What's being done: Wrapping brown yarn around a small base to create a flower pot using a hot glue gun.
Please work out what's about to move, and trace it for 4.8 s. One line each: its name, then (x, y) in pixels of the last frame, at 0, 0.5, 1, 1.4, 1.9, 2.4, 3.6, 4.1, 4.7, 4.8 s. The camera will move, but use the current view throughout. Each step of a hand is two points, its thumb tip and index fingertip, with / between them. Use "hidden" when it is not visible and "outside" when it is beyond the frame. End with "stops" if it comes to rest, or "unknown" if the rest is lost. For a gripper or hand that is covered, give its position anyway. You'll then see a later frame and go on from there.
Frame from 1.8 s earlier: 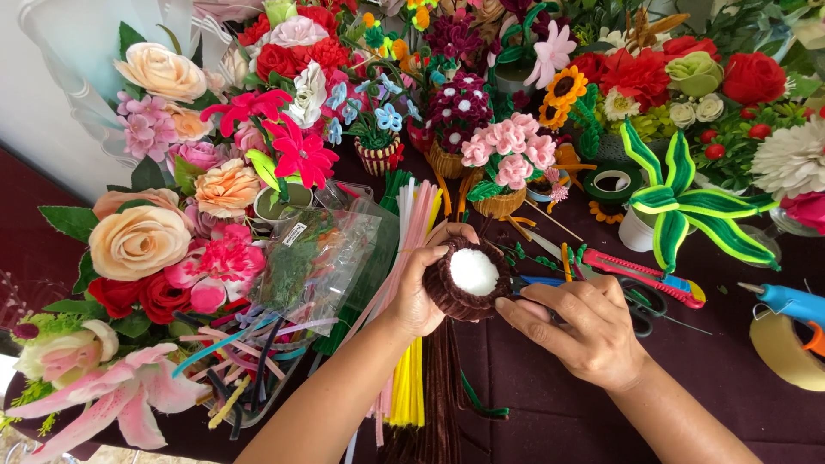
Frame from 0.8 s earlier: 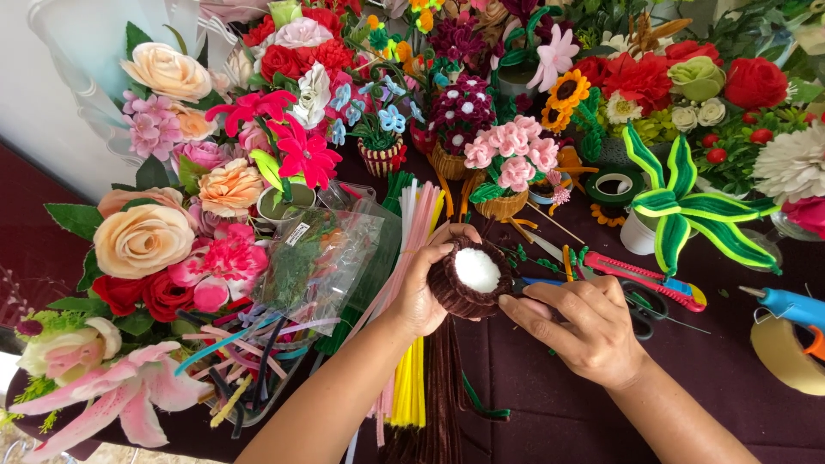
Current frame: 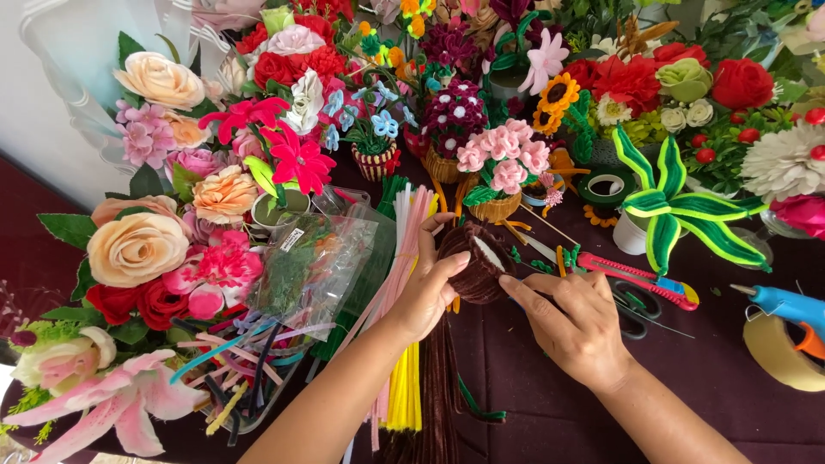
small brown yarn-wrapped pot: (473, 263) (471, 261) (472, 263) (474, 261) (476, 260) (484, 264) (485, 311) (489, 313) (466, 267) (468, 268)
left hand: (465, 257)/(454, 219) (500, 303)/(458, 222) (503, 302)/(476, 230) (507, 299)/(465, 212) (504, 296)/(466, 219) (510, 288)/(504, 257) (481, 299)/(495, 279) (481, 298)/(496, 279) (448, 247)/(461, 231) (450, 249)/(461, 232)
right hand: (530, 288)/(506, 279) (517, 298)/(504, 288) (521, 295)/(505, 286) (522, 290)/(509, 279) (525, 281)/(514, 270) (523, 283)/(521, 262) (644, 258)/(633, 220) (628, 365)/(653, 307) (639, 352)/(638, 331) (642, 359)/(639, 331)

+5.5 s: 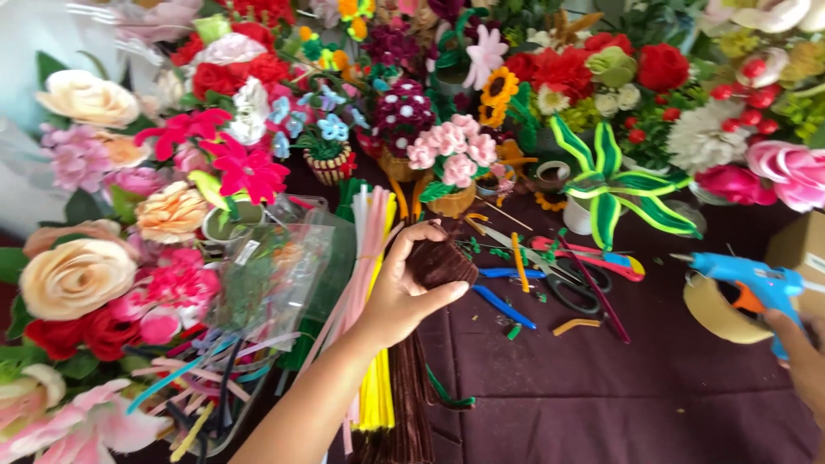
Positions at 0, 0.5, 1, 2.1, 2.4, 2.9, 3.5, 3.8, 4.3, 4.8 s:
small brown yarn-wrapped pot: (441, 260) (418, 248) (403, 244) (415, 252) (415, 251) (408, 245) (410, 249) (408, 246) (402, 243) (402, 241)
blue hot glue gun: (755, 281) (725, 295) (507, 262) (508, 271) (507, 271) (512, 269) (507, 270) (509, 269) stops
left hand: (459, 284)/(442, 241) (440, 265)/(416, 231) (432, 254)/(406, 230) (444, 264)/(420, 237) (444, 265)/(419, 236) (436, 258)/(411, 231) (438, 261)/(413, 232) (435, 259)/(408, 229) (428, 257)/(399, 228) (425, 257)/(396, 226)
right hand: (770, 308)/(774, 301) (710, 345)/(691, 293) (514, 295)/(521, 252) (511, 304)/(519, 261) (513, 305)/(521, 262) (515, 302)/(527, 256) (513, 303)/(519, 261) stops

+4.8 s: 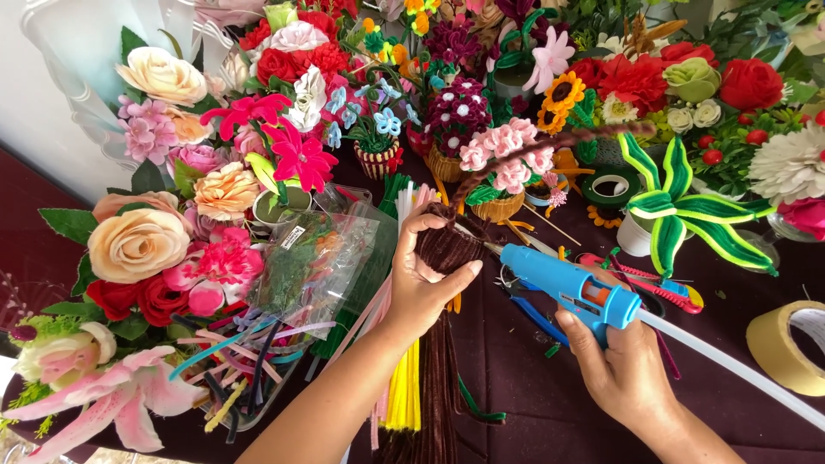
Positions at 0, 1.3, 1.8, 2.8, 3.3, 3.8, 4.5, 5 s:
blue hot glue gun: (570, 286) (570, 288) (571, 287) (573, 288) (575, 285) (699, 304) outside (811, 320)
left hand: (472, 262)/(446, 227) (467, 263)/(437, 227) (460, 261)/(429, 223) (450, 257)/(431, 219) (449, 257)/(431, 218) (448, 258)/(430, 208) (450, 271)/(432, 225) (455, 269)/(436, 222)
right hand: (565, 320)/(573, 279) (565, 321)/(577, 287) (566, 322)/(577, 280) (567, 320)/(578, 278) (570, 321)/(583, 290) (668, 332)/(642, 349) outside outside

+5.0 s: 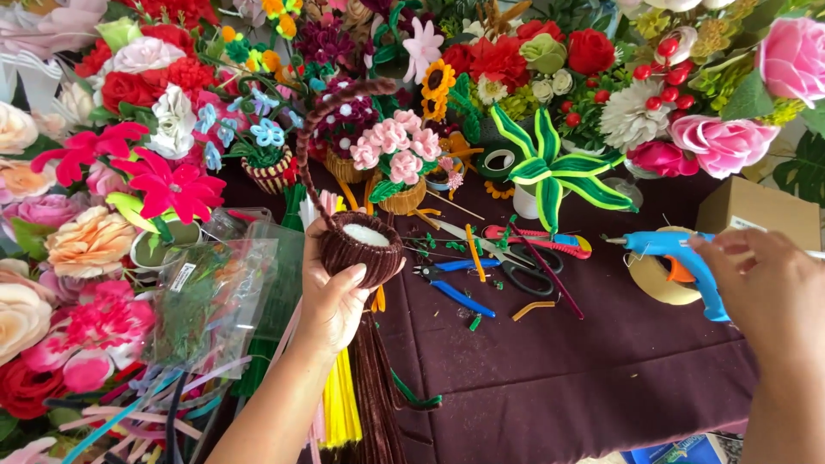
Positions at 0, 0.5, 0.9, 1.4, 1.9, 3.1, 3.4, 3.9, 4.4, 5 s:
small brown yarn-wrapped pot: (362, 250) (358, 251) (349, 247) (340, 244) (344, 243) (354, 251) (354, 252) (354, 251) (358, 245) (357, 243)
left hand: (361, 268)/(334, 226) (385, 261)/(358, 234) (384, 263)/(361, 240) (361, 264)/(322, 237) (357, 268)/(319, 234) (338, 275)/(326, 225) (337, 270)/(325, 213) (334, 270)/(323, 198) (361, 260)/(337, 203) (396, 278)/(342, 208)
right hand: (696, 242)/(717, 243) (568, 279)/(563, 248) (415, 257)/(395, 236) (408, 281)/(393, 269) (413, 270)/(394, 258) (413, 267)/(392, 261) (417, 261)/(387, 263) (417, 263)/(384, 268) (419, 261)/(383, 258) (415, 265)/(386, 252)

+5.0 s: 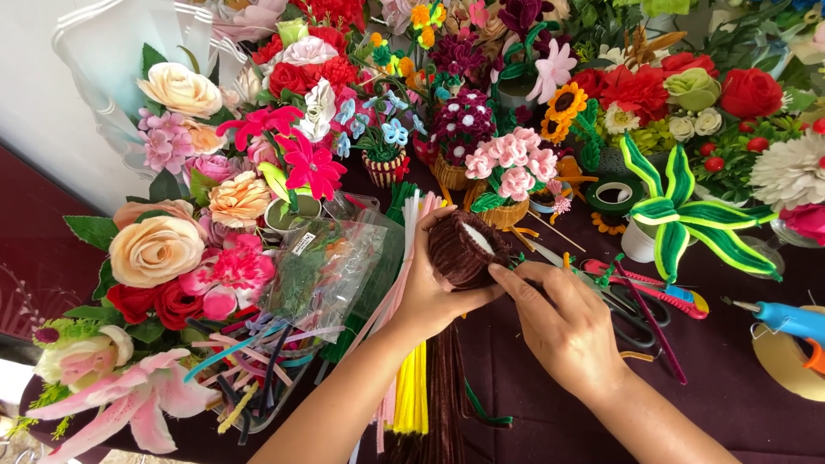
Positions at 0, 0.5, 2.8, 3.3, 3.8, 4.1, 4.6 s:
blue hot glue gun: (795, 321) (795, 321) hidden (729, 299) (537, 254) (538, 249) (536, 247)
left hand: (498, 292)/(458, 214) (500, 291)/(479, 236) (473, 276)/(463, 219) (467, 269)/(455, 219) (474, 269)/(457, 218) (478, 271)/(463, 220) (478, 272)/(465, 222)

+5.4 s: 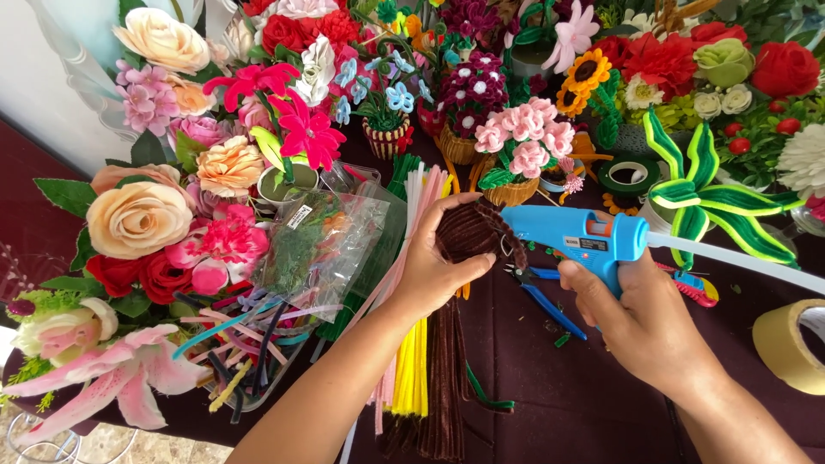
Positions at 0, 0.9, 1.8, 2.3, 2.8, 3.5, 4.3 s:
blue hot glue gun: (579, 236) (582, 249) (580, 254) (583, 259) (580, 259) (573, 263) (572, 265)
right hand: (570, 269)/(575, 262) (576, 284)/(583, 241) (571, 288)/(581, 244) (573, 294)/(585, 245) (572, 296)/(585, 242) (565, 298)/(577, 246) (565, 304)/(578, 250)

